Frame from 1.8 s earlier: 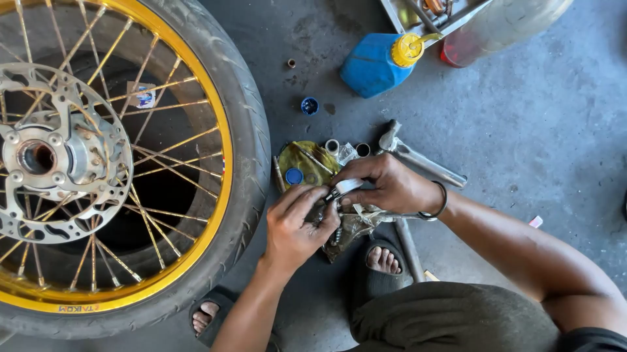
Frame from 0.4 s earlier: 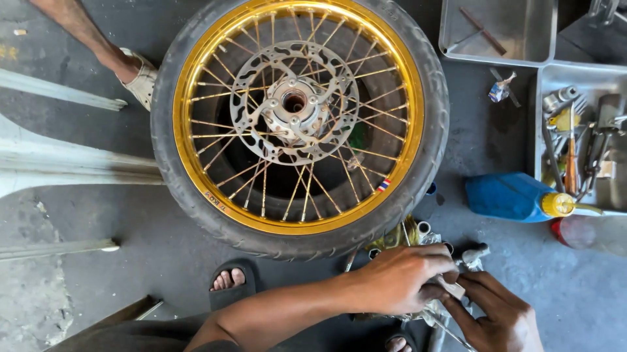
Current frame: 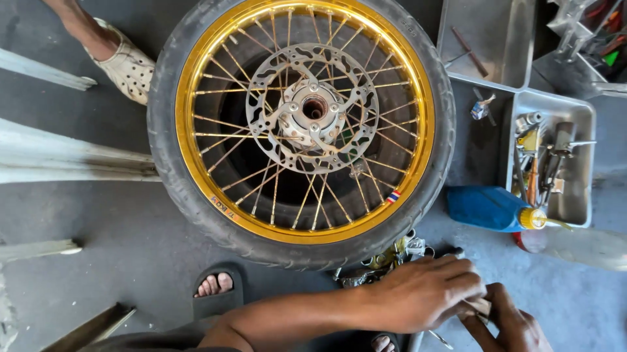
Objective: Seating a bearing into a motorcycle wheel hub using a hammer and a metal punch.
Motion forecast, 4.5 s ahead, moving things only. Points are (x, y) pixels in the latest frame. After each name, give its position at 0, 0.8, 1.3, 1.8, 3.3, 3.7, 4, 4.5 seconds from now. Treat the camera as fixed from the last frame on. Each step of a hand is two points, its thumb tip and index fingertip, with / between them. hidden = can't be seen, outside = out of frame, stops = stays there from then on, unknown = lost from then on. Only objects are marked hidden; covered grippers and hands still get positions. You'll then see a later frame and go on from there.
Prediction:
small cardboard bearing box: (476, 306) (495, 290) (488, 297) (465, 285) (516, 270) hidden hidden hidden
steel ball bearing: hidden hidden hidden hidden (451, 245) (457, 275) (458, 267) (475, 266)
clear plastic bearing wrapper: hidden hidden hidden hidden (448, 241) (458, 275) (459, 267) (476, 266)
left hand: (467, 303)/(474, 292) (479, 298)/(478, 266) (455, 295)/(486, 273) (452, 297)/(479, 267) (429, 243)/(432, 235) (457, 267)/(456, 264) (461, 274)/(462, 265) (473, 273)/(488, 250)
right hand: (465, 317)/(478, 300) (515, 313)/(504, 285) (517, 334)/(484, 280) (511, 306)/(508, 259) (505, 290)/(530, 258) (464, 287)/(471, 274) (458, 285)/(463, 267) (476, 275)/(467, 271)

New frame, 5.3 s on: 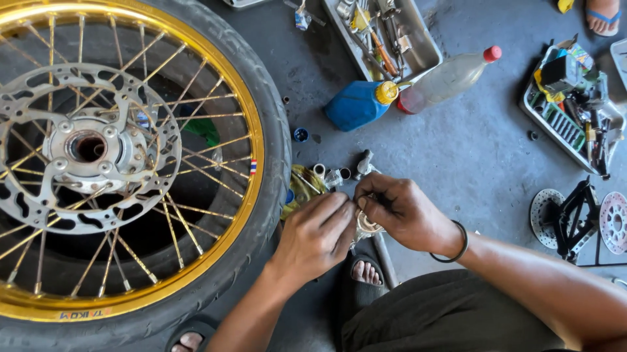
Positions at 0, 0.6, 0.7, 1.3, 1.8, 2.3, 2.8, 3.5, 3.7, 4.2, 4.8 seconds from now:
steel ball bearing: (368, 221) (371, 183) (367, 187) (361, 186) (347, 197) (350, 193) (339, 190) (357, 200) (364, 200) (342, 203) (303, 208)
clear plastic bearing wrapper: (365, 219) (369, 185) (363, 190) (359, 182) (346, 195) (348, 187) (343, 186) (351, 204) (362, 199) (352, 222) (354, 196)
left hand: (351, 208)/(357, 205) (372, 237)/(368, 229) (371, 233)/(365, 230) (348, 304)/(357, 290) (324, 195)/(335, 197) (324, 192)/(337, 180) (351, 210)/(336, 168) (372, 221)/(357, 189) (381, 222)/(368, 218) (301, 172)/(331, 180) (307, 199)/(298, 193)
right hand: (362, 204)/(358, 205) (374, 163)/(364, 163) (366, 167)/(358, 175) (370, 190)/(356, 161) (357, 198)/(353, 184) (361, 188)/(360, 179) (352, 185)/(355, 185) (366, 198)/(368, 192) (367, 202)/(369, 190) (360, 209)/(353, 196) (361, 192)/(362, 187)

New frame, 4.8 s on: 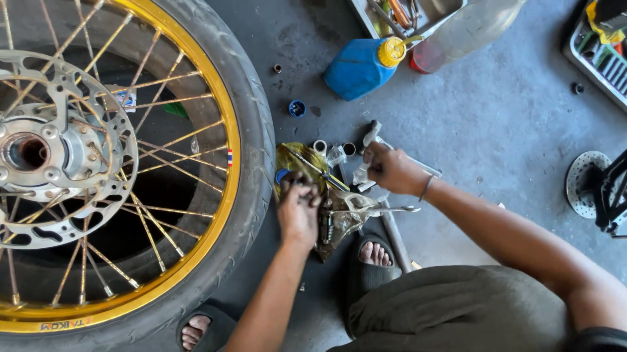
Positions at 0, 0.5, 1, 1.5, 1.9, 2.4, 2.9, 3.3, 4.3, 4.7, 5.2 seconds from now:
steel ball bearing: (305, 194) (281, 194) (285, 216) (165, 260) (172, 260) (171, 258) (191, 261) (193, 266) (181, 234) (249, 222) (293, 215)
clear plastic bearing wrapper: (362, 176) (360, 182) (357, 189) (353, 201) (353, 201) (353, 201) (353, 201) (353, 201) hidden hidden hidden
screwdriver with black and yellow handle: (325, 175) (321, 167) (346, 150) outside outside (210, 323) (235, 303) (227, 298) (349, 172) (331, 170) (336, 180)
left hand: (308, 184)/(299, 177) (294, 197)/(279, 193) (298, 236)/(275, 195) (131, 267)/(166, 246) (140, 270)/(175, 240) (145, 271)/(176, 237) (165, 261)/(200, 238) (167, 257)/(209, 253) (152, 224)/(191, 223) (223, 226)/(255, 202) (313, 234)/(289, 201)
right hand: (369, 173)/(371, 167) (331, 193)/(340, 175) (357, 173)/(358, 151) (343, 267)/(298, 247) (336, 265)/(293, 243) (335, 276)/(293, 249) (344, 279)/(304, 256) (340, 262)/(293, 250) (351, 178)/(352, 165) (333, 176)/(335, 165) (313, 201)/(301, 203)

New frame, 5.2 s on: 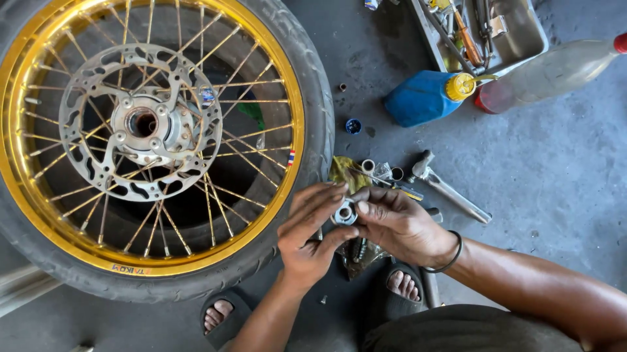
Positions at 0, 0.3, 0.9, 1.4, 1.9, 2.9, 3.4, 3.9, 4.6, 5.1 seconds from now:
steel ball bearing: (344, 212) (334, 197) (319, 161) (317, 159) (318, 152) stops
small blue grease tub: (353, 126) (353, 126) (353, 126) (353, 126) (353, 126) (365, 126) (373, 152) (374, 164) (360, 161) (353, 144)
left hand: (362, 231)/(346, 197) (341, 212)/(333, 195) (292, 224)/(298, 204) (298, 221)/(298, 205) (355, 267)/(357, 243) (362, 141)/(359, 117) (365, 169)/(364, 149) (363, 176)/(367, 159) (358, 177)/(348, 152) (354, 156)/(352, 132)
right hand: (363, 204)/(351, 204) (355, 197)/(349, 195) (324, 157)/(322, 152) (317, 153)/(321, 149) (373, 165)/(373, 159) (393, 168)/(393, 143) (382, 190)/(371, 160) (385, 202)/(369, 174) (397, 198)/(379, 160) (411, 196)/(396, 163)

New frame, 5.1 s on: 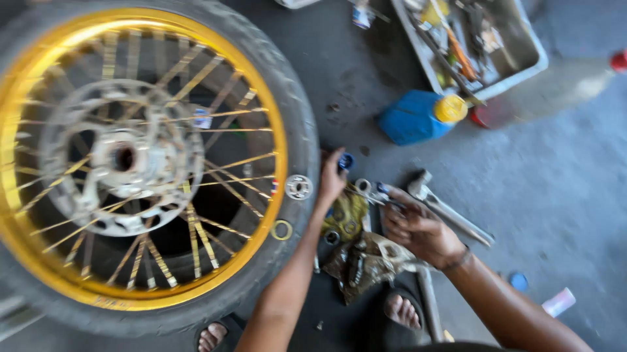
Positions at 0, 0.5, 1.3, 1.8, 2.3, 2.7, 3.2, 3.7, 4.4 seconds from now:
steel ball bearing: (298, 187) (298, 187) (300, 185) (295, 215) (295, 230) (293, 235) (304, 240) (301, 246) (301, 245)
left hand: (347, 174)/(344, 150) (376, 270)/(361, 267) (308, 207)/(296, 174) (313, 238)/(291, 194) (316, 247)/(281, 216) (314, 250)/(273, 227) (321, 252)/(287, 237) (323, 263)/(284, 244) (318, 258)/(281, 241)
right hand: (401, 226)/(385, 189) (417, 230)/(386, 182) (348, 254)/(316, 178) (351, 295)/(317, 210) (331, 284)/(312, 217) (339, 258)/(314, 224) (344, 256)/(326, 236) (349, 253)/(329, 236) (353, 323)/(309, 240)

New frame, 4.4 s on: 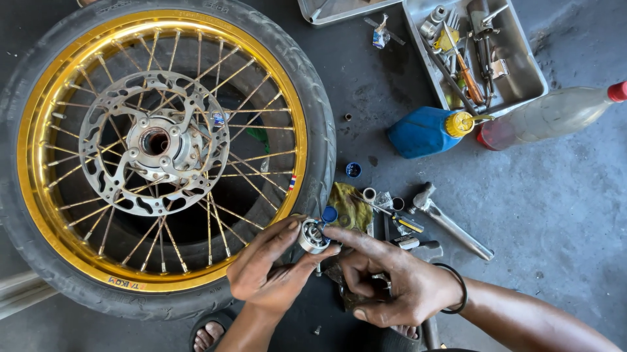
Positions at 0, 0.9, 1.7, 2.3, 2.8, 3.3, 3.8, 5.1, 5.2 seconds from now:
steel ball bearing: (315, 236) (306, 240) (302, 241) (252, 212) (250, 207) (251, 208) (252, 205) (303, 201) (313, 204)
small blue grease tub: (353, 169) (353, 169) (353, 169) (353, 169) (354, 162) (355, 166) (356, 170) (365, 169) (365, 169)
left hand: (329, 249)/(296, 230) (320, 248)/(293, 242) (309, 234)/(303, 249) (272, 229)/(237, 205) (264, 228)/(233, 196) (242, 225)/(232, 197) (246, 224)/(233, 194) (312, 225)/(289, 191) (320, 228)/(301, 197)
right hand: (361, 311)/(322, 230) (370, 329)/(329, 261) (348, 307)/(324, 240) (353, 184)/(355, 168) (350, 179)/(346, 167) (349, 179)/(353, 171) (351, 182)/(354, 171) (396, 209)/(378, 166) (412, 239)/(377, 183)

